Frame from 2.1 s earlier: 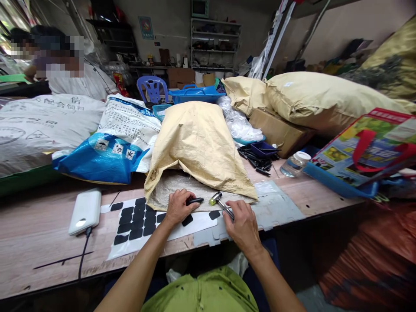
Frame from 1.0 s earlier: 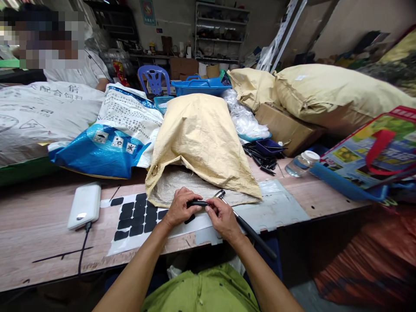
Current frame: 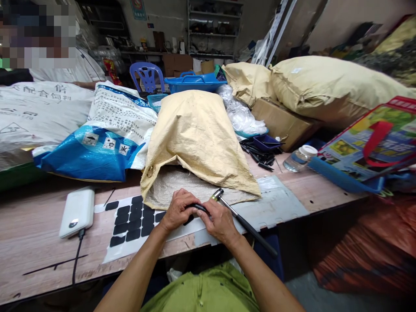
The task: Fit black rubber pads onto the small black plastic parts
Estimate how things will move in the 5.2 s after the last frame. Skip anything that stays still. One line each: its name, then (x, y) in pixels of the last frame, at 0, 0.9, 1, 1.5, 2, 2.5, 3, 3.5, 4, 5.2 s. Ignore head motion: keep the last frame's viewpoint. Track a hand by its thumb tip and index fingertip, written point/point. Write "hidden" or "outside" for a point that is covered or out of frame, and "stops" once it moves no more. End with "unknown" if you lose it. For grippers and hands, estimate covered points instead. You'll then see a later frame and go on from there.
small mallet with black handle: (243, 221) (243, 221) (243, 221) (243, 221) (243, 221) (240, 218) (225, 216) (215, 220) (236, 207) (236, 208)
left hand: (200, 207)/(201, 205) (199, 207)/(201, 207) (199, 208)/(202, 208) (197, 207)/(201, 206) (199, 208)/(201, 205) (198, 203)/(199, 199) (200, 203)/(200, 200) (199, 204)/(198, 202) (201, 205)/(199, 201) (205, 265)/(205, 258)
right hand: (200, 211)/(199, 208) (198, 212)/(201, 213) (198, 211)/(202, 215) (198, 213)/(202, 212) (202, 209)/(202, 211) (219, 212)/(220, 197) (225, 214)/(221, 214) (216, 218)/(212, 220) (233, 203)/(232, 206) (232, 204)/(232, 204)

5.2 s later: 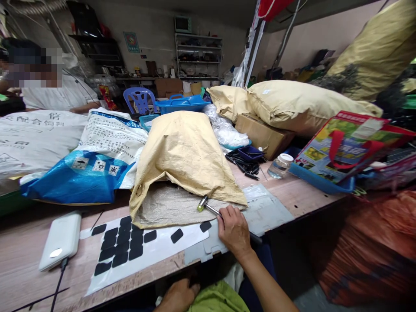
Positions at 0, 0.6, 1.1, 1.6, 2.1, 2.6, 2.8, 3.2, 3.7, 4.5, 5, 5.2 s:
small mallet with black handle: (225, 219) (226, 220) (224, 219) (225, 219) (224, 219) (212, 225) (210, 229) (206, 230) (216, 223) (225, 230) stops
left hand: (198, 286)/(198, 279) (184, 198)/(186, 198) (194, 186)/(192, 187) (184, 212)/(185, 209) (187, 216)/(187, 211) stops
right hand: (220, 216)/(220, 215) (220, 216)/(220, 217) (220, 216)/(221, 217) (220, 216)/(220, 216) (220, 215)/(218, 213) (209, 224)/(205, 220) (208, 225)/(203, 225) (204, 224)/(200, 224) (207, 219)/(205, 213) (192, 218)/(194, 222) (188, 218)/(191, 222) (187, 220)/(190, 219)

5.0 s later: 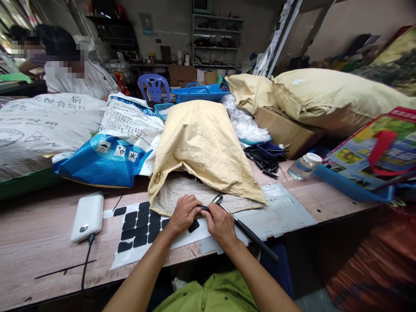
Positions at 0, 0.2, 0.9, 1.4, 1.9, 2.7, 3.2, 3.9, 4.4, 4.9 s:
small black plastic part: (202, 207) (201, 207) (199, 209) (199, 208) (201, 210) (199, 212) (214, 279) hidden hidden hidden
left hand: (200, 207)/(203, 208) (201, 208)/(203, 206) (203, 210)/(202, 208) (203, 210)/(201, 208) (203, 212)/(205, 209) (201, 214)/(203, 212) (212, 287)/(212, 282) (220, 297)/(221, 294) (187, 172)/(181, 169) (190, 173)/(186, 177)

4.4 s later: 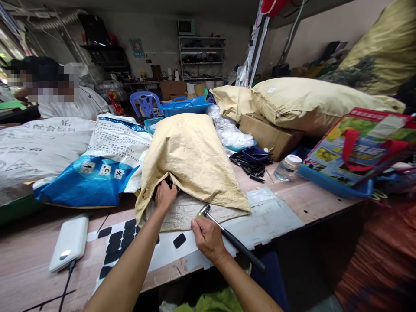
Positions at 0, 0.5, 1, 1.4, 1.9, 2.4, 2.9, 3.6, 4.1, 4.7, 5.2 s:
small mallet with black handle: (229, 236) (229, 236) (229, 236) (225, 232) (214, 229) (202, 237) (217, 228) (224, 236) stops
small black plastic part: hidden (172, 186) (180, 216) (185, 218) (185, 220) (183, 220) (183, 217) (188, 222) (188, 224) stops
left hand: (174, 184)/(168, 182) (177, 185)/(174, 189) (179, 219)/(177, 215) (188, 220)/(187, 215) (188, 222)/(188, 217) (188, 222)/(187, 221) (184, 218)/(188, 214) (188, 224)/(190, 222) (188, 224)/(191, 222) (184, 219)/(179, 235) (187, 224)/(190, 225)
right hand: (194, 221)/(197, 232) (194, 220)/(197, 232) (193, 220)/(196, 232) (214, 227)/(213, 219) (210, 226)/(205, 222) (200, 232)/(193, 229) (215, 225)/(210, 223) (192, 226)/(190, 220) (192, 227)/(194, 226) (185, 235)/(193, 231) (190, 229)/(195, 228)

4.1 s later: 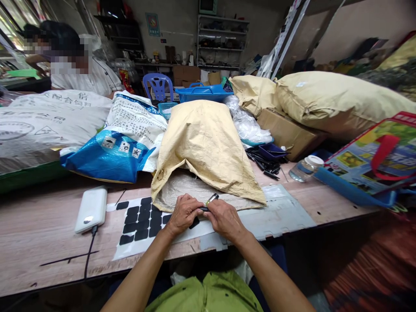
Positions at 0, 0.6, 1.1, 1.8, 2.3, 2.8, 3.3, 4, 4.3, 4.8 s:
small black plastic part: (203, 209) (202, 213) (203, 211) (205, 223) hidden hidden hidden hidden hidden hidden
small black plastic part: hidden hidden hidden hidden hidden hidden hidden (193, 181) (200, 193) (202, 200)
left hand: (202, 209)/(205, 208) (200, 204)/(194, 218) (202, 209)/(204, 210) (208, 225)/(210, 226) (198, 215)/(199, 213) (193, 197)/(195, 200) (190, 173)/(188, 172) (193, 185)/(195, 181) (190, 203)/(192, 194) (203, 203)/(203, 199)
right hand: (206, 213)/(208, 212) (201, 219)/(208, 217) (205, 214)/(209, 214) (210, 228)/(210, 227) (228, 277)/(227, 275) unknown

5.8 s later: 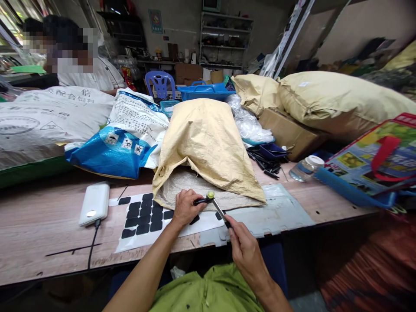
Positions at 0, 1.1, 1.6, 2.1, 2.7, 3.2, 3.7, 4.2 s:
small mallet with black handle: (227, 223) (233, 220) (241, 224) stops
small black plastic part: (202, 201) (191, 193) (209, 217) (215, 225) (215, 226) (212, 227) (209, 227) (208, 226)
left hand: (205, 203)/(205, 198) (195, 193)/(194, 193) (214, 214)/(211, 216) (221, 223)/(217, 224) (220, 224)/(219, 224) (218, 222)/(217, 228) (217, 225)/(214, 229) (213, 228)/(211, 220)
right hand: (232, 229)/(225, 215) (231, 221)/(227, 213) (211, 225)/(217, 229) (217, 232)/(225, 241) (216, 233)/(222, 241) (211, 235)/(223, 243) (210, 238)/(220, 244) (214, 241)/(218, 237)

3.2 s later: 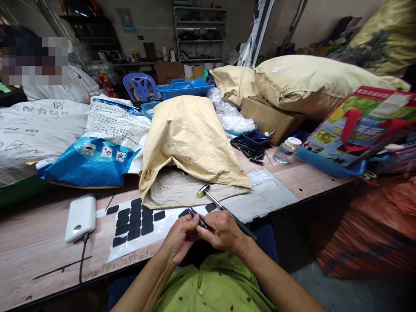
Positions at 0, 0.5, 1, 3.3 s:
left hand: (203, 214)/(204, 220) (203, 216)/(202, 222) (199, 220)/(199, 213) (185, 168)/(184, 168)
right hand: (200, 227)/(212, 233) (200, 230)/(210, 235) (203, 233)/(207, 228) (217, 259)/(211, 252)

